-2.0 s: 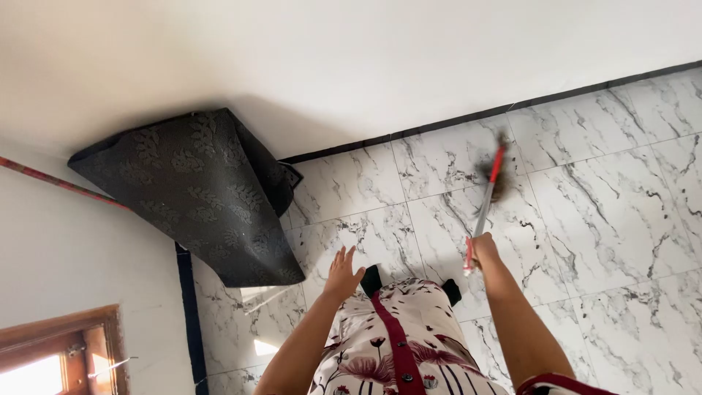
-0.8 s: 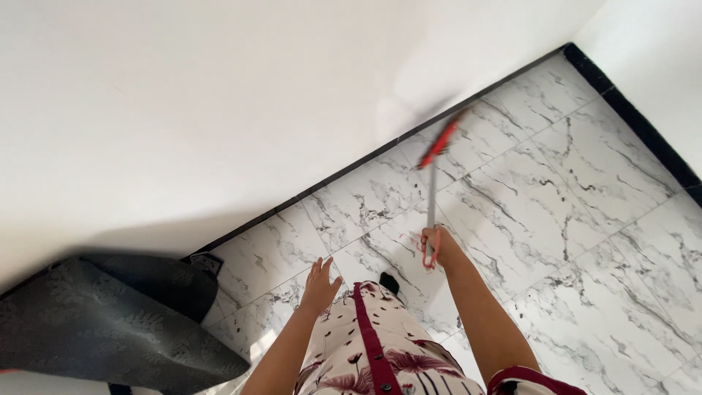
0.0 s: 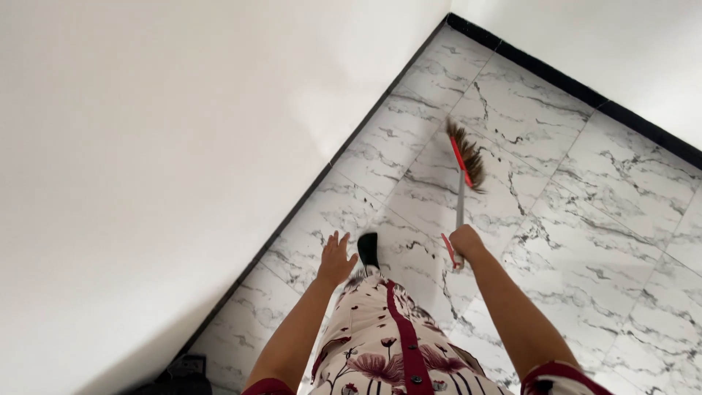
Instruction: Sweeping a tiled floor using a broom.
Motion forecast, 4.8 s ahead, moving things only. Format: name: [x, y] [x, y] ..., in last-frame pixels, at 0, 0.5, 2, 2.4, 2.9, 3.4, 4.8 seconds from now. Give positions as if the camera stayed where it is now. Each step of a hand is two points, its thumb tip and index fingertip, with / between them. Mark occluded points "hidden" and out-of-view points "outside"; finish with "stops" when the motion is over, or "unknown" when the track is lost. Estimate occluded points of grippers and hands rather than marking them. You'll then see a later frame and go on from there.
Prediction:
red broom with grey handle: [461, 197] [409, 179] [497, 34] [494, 8] outside [519, 29] [559, 43]
left hand: [357, 255]/[348, 232] [375, 192]/[372, 171] [435, 44]/[434, 25] outside outside [441, 1]/outside [506, 44]/[503, 33]
right hand: [442, 243]/[443, 248] [436, 214]/[434, 215] [490, 64]/[492, 74] [505, 36]/[503, 42] [488, 10]/[486, 19] [518, 57]/[516, 62] [575, 75]/[569, 80]

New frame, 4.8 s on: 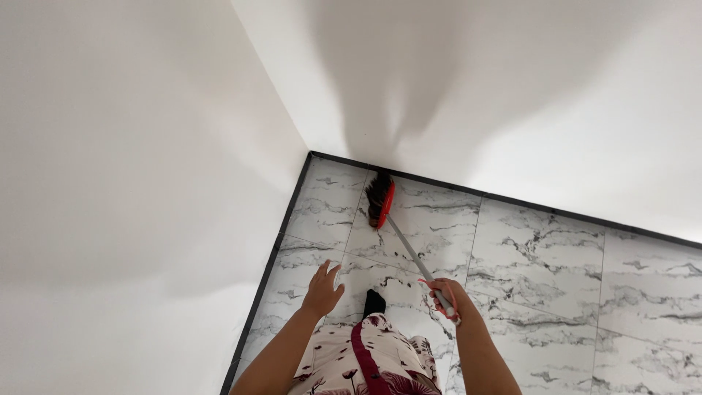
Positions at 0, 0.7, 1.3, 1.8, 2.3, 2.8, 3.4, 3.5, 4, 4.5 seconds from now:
red broom with grey handle: [404, 241] [382, 237] [301, 222] [403, 239] [354, 245] [498, 256] [423, 253] [437, 255] [392, 224] [300, 217]
left hand: [343, 285]/[339, 264] [305, 267]/[305, 246] [257, 242]/[259, 223] [276, 238]/[282, 221] [319, 246]/[326, 228] [386, 255]/[393, 234] [403, 254]/[407, 230] [391, 257]/[395, 233] [279, 247]/[280, 225] [245, 241]/[247, 219]
right hand: [430, 282]/[427, 283] [381, 271]/[384, 276] [317, 254]/[314, 259] [368, 252]/[368, 258] [358, 286]/[356, 288] [468, 282]/[468, 286] [445, 290]/[442, 294] [459, 296]/[456, 301] [375, 248]/[374, 252] [313, 253]/[312, 256]

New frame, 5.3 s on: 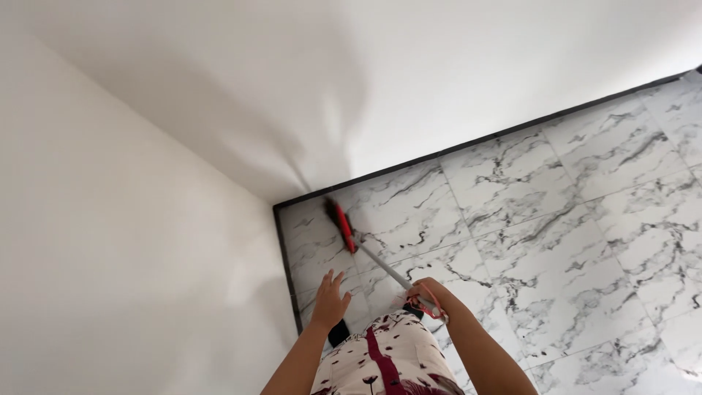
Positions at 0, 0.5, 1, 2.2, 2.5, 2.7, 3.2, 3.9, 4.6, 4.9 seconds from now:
red broom with grey handle: [376, 259] [475, 213] [452, 231] [496, 161] [501, 153] [510, 171] [591, 151] [584, 150] [647, 124] [609, 178]
left hand: [350, 292]/[342, 270] [383, 286]/[374, 265] [410, 223]/[405, 204] [401, 161]/[411, 141] [425, 150]/[433, 131] [464, 153]/[471, 134] [529, 160]/[534, 140] [529, 144]/[532, 129] [596, 159]/[594, 160] [576, 160]/[572, 159]
right hand: [407, 292]/[407, 296] [460, 249]/[467, 253] [478, 268]/[479, 273] [471, 193]/[474, 199] [486, 196]/[492, 200] [525, 205]/[525, 213] [559, 191]/[560, 193] [590, 179]/[590, 190] [630, 146]/[617, 158] [599, 200]/[600, 224]

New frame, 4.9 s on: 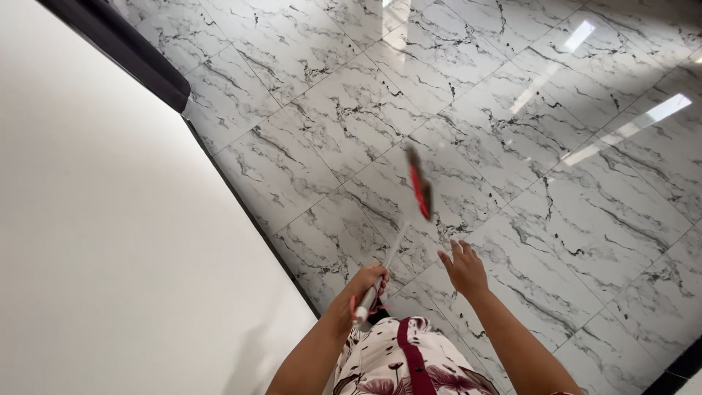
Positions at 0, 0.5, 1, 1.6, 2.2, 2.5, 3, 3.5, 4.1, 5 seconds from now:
red broom with grey handle: [399, 236] [368, 260] [396, 202] [338, 211] [360, 191] [355, 186] [437, 157] [356, 144] [373, 85] [349, 71]
left hand: [387, 269]/[387, 274] [360, 288]/[363, 292] [399, 232]/[400, 236] [334, 232]/[338, 236] [343, 213]/[345, 217] [343, 199]/[345, 204] [420, 183]/[421, 180] [374, 170]/[367, 169] [356, 99]/[359, 104] [337, 87]/[340, 91]
right hand: [439, 252]/[453, 239] [440, 265]/[451, 249] [472, 232]/[484, 217] [439, 223]/[452, 206] [432, 225]/[448, 213] [459, 227]/[475, 216] [512, 191]/[524, 178] [488, 178]/[497, 163] [418, 103]/[430, 91] [398, 103]/[410, 92]

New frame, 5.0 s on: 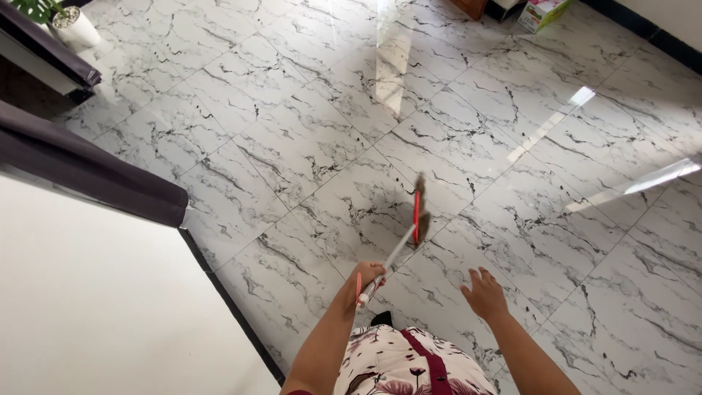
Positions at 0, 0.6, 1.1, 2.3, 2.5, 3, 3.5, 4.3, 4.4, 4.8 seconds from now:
red broom with grey handle: [399, 246] [344, 238] [417, 214] [390, 107] [333, 94] [346, 34] [388, 5] outside outside [278, 14]
left hand: [388, 268]/[390, 269] [352, 268]/[350, 274] [402, 226]/[404, 227] [383, 115]/[385, 121] [336, 105]/[339, 110] [354, 48]/[358, 56] [355, 16]/[345, 10] outside outside outside
right hand: [461, 285]/[472, 267] [439, 271]/[446, 253] [510, 245]/[523, 231] [456, 116]/[465, 104] [430, 102]/[438, 91] [368, 33]/[369, 37] [392, 28]/[395, 28] outside outside [307, 13]/[310, 13]

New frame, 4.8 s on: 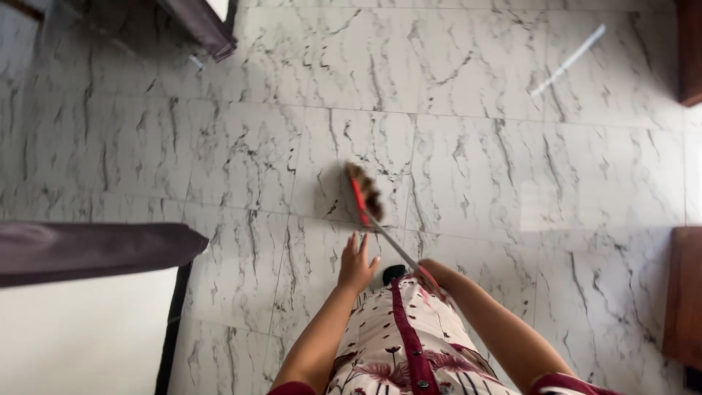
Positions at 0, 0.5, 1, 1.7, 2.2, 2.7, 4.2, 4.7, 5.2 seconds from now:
red broom with grey handle: [388, 238] [433, 136] [453, 130] outside [322, 28] outside outside outside outside
left hand: [379, 256]/[366, 231] [367, 210]/[351, 188] [374, 153]/[359, 132] [352, 84]/[338, 65] [294, 51]/[277, 41] [290, 19]/[273, 11] outside outside outside
right hand: [415, 277]/[419, 283] [455, 187]/[456, 186] [467, 179]/[470, 177] [459, 35]/[464, 39] [352, 39]/[355, 43] outside outside outside outside

